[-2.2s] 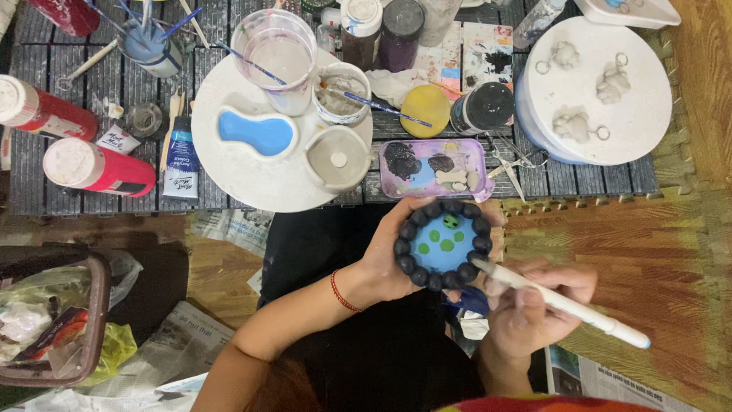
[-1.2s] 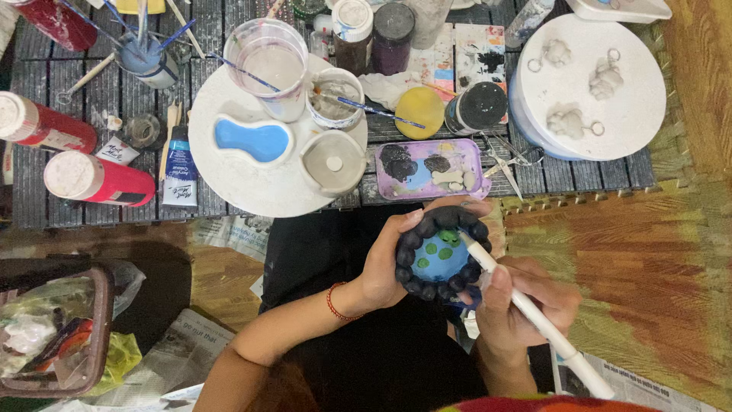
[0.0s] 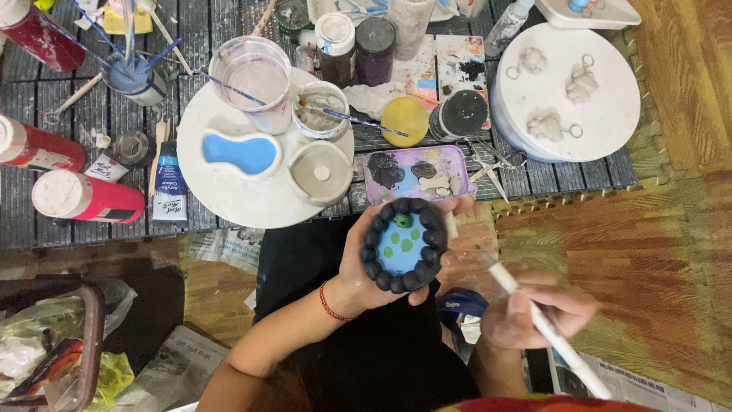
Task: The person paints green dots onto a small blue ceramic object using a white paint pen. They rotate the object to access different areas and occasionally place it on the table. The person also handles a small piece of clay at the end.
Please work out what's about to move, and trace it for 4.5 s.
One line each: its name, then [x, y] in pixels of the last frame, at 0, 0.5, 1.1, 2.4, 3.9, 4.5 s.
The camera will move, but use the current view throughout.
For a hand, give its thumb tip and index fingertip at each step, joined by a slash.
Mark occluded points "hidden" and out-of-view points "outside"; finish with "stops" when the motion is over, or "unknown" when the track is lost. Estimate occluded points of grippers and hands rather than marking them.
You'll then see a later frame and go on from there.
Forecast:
blue ceramic dish with black pebble rim: [403, 245] [404, 255] [429, 263] outside [583, 7] [618, 121]
white paint pen: [544, 325] [509, 296] [516, 284] outside hidden hidden
left hand: [382, 202]/[450, 206] [388, 202]/[465, 212] [403, 209]/[453, 218] outside [532, 15]/outside [567, 124]/[582, 121]
right hand: [522, 288]/[546, 289] [489, 272]/[514, 265] [491, 253]/[468, 205] outside [540, 88]/outside [568, 154]/[664, 140]

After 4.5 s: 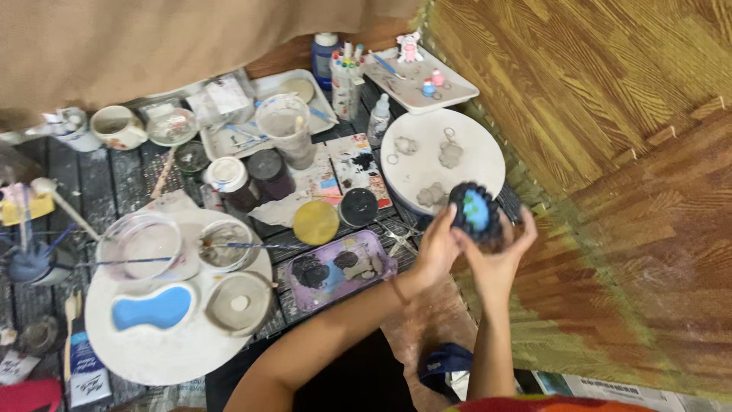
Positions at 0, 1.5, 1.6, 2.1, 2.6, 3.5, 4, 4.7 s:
blue ceramic dish with black pebble rim: [475, 213] [471, 185] stops
bone-shaped clay piece: [352, 283] [352, 283] [352, 283] [352, 283] [352, 283] [340, 296] [325, 348] [337, 347]
left hand: [449, 210]/[463, 201] [339, 323]/[337, 271] [296, 349]/[289, 297] [250, 352]/[180, 324] [340, 340]/[335, 307] [339, 304]/[322, 266] [337, 354]/[331, 334] [326, 355]/[331, 338]
right hand: [457, 237]/[523, 210] [357, 324]/[343, 274] [319, 329]/[305, 295] [276, 315]/[271, 304] [375, 281]/[378, 266] [349, 297]/[354, 282] [342, 349]/[348, 326] [360, 352]/[362, 335]

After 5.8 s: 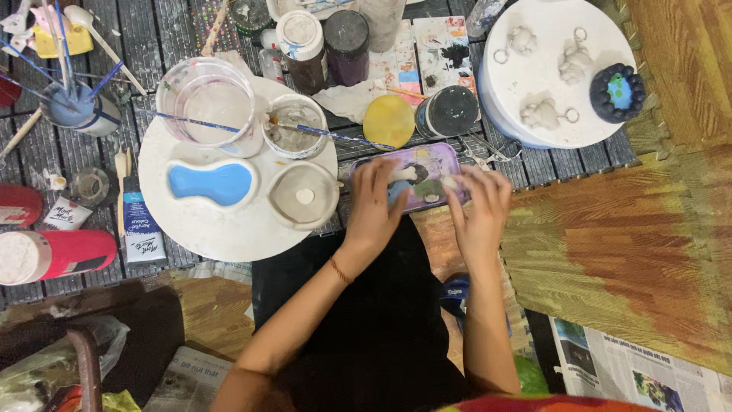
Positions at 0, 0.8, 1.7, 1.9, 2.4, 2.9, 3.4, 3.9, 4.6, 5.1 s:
small lump of gray clay: [450, 182] [449, 258] [448, 255] [450, 250] [445, 251] [441, 262] [440, 283] [436, 273] [399, 254] [257, 276]
left hand: [406, 192]/[397, 165] [436, 271]/[436, 248] [438, 272]/[443, 243] [441, 271]/[444, 238] [442, 279]/[433, 239] [436, 286]/[434, 238] [440, 306]/[439, 265] [433, 284]/[434, 256] [407, 273]/[399, 236] [267, 285]/[224, 278]
right hand: [446, 191]/[455, 177] [449, 272]/[453, 248] [451, 261]/[455, 244] [457, 258]/[453, 240] [462, 246]/[441, 235] [461, 261]/[431, 250] [462, 280]/[441, 272] [453, 276]/[432, 259] [416, 260]/[402, 246] [272, 282]/[273, 262]

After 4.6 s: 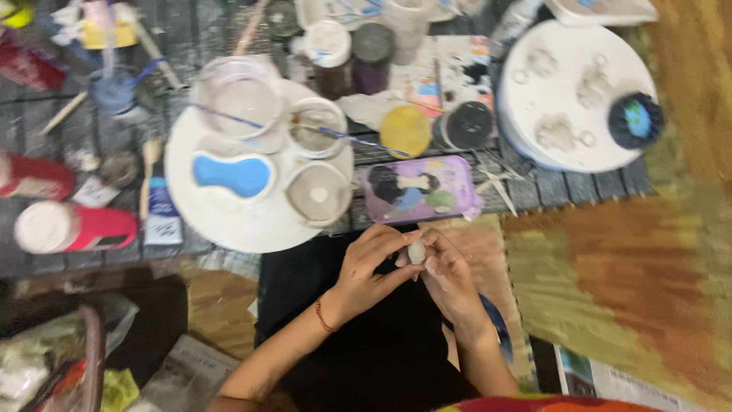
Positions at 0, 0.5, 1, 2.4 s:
small lump of gray clay: [416, 253] [284, 260] [182, 266] [186, 244]
left hand: [422, 271]/[418, 234] [291, 270]/[254, 257] [191, 285]/[143, 267] [176, 270]/[147, 252]
right hand: [432, 260]/[419, 246] [295, 269]/[296, 250] [202, 269]/[207, 255] [209, 220]/[208, 227]

